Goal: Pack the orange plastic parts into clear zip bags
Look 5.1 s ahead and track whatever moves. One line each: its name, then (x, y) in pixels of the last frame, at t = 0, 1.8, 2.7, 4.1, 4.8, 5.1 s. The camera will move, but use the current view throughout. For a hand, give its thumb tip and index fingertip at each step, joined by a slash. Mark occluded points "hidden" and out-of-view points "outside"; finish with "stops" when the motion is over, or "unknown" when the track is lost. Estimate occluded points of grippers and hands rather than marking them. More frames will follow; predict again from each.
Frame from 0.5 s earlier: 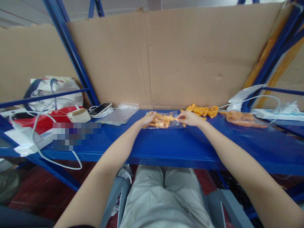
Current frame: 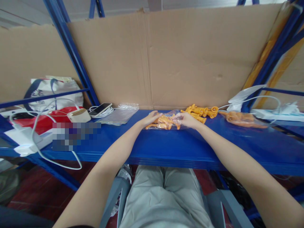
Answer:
left hand: (161, 113)/(159, 111) (159, 111)/(161, 113) (155, 106)/(158, 109) unknown
right hand: (175, 122)/(172, 121) (173, 122)/(172, 119) (168, 120)/(170, 121) (172, 114)/(173, 120) (170, 124)/(171, 125) (169, 124)/(169, 125)

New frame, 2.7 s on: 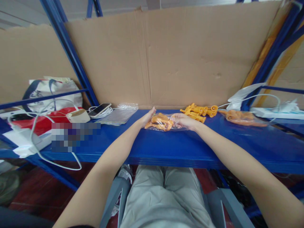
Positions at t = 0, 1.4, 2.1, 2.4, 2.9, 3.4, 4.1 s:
clear zip bag of orange parts: (163, 122) (162, 121) (158, 120) (158, 119) (158, 119) (157, 122) (158, 128)
right hand: (168, 120)/(169, 120) (171, 114)/(172, 120) (169, 123)/(170, 125) (169, 124)/(169, 124) (168, 124)/(169, 125) (178, 116)/(177, 116) (177, 115)/(179, 120)

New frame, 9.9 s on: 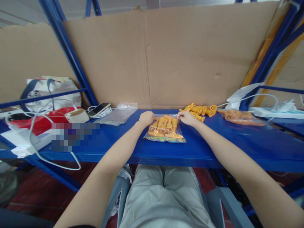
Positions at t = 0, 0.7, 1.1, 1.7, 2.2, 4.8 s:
clear zip bag of orange parts: (165, 128) (167, 128) (168, 134) (169, 138) (168, 132) hidden
left hand: (151, 117)/(152, 119) (154, 113)/(157, 114) (157, 115)/(161, 116) (160, 115)/(165, 117) (155, 114)/(160, 117) (150, 119)/(155, 121)
right hand: (180, 118)/(178, 120) (172, 116)/(179, 117) (172, 122)/(172, 122) (168, 122)/(168, 122) (170, 116)/(169, 117) unknown

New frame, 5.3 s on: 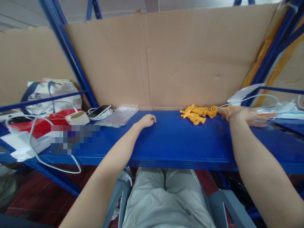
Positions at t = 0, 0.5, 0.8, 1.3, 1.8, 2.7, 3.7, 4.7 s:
clear zip bag with printed header: hidden hidden hidden hidden (126, 114) (140, 112) (157, 114) (155, 115)
left hand: (151, 121)/(156, 123) (152, 120)/(156, 122) (149, 116)/(150, 113) (136, 120)/(130, 116) (134, 120)/(131, 116) (148, 115)/(153, 111) (152, 119)/(161, 118) (148, 119)/(155, 118)

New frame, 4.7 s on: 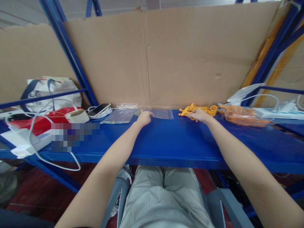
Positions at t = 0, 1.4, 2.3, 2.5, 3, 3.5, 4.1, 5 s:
orange plastic part: (190, 115) (180, 116) (176, 116) (176, 116) (177, 116) (176, 114) (172, 113) (169, 112)
left hand: (147, 118)/(154, 117) (149, 117)/(154, 118) (159, 118)/(161, 120) (166, 122)/(162, 124) (163, 122)/(162, 123) (165, 118)/(166, 118) (170, 118)/(171, 118) unknown
right hand: (188, 116)/(190, 118) (184, 113)/(184, 112) (179, 114)/(179, 114) (178, 114)/(179, 113) (178, 114)/(179, 114) (175, 116)/(176, 113) (173, 116)/(174, 113) (172, 115)/(175, 112)

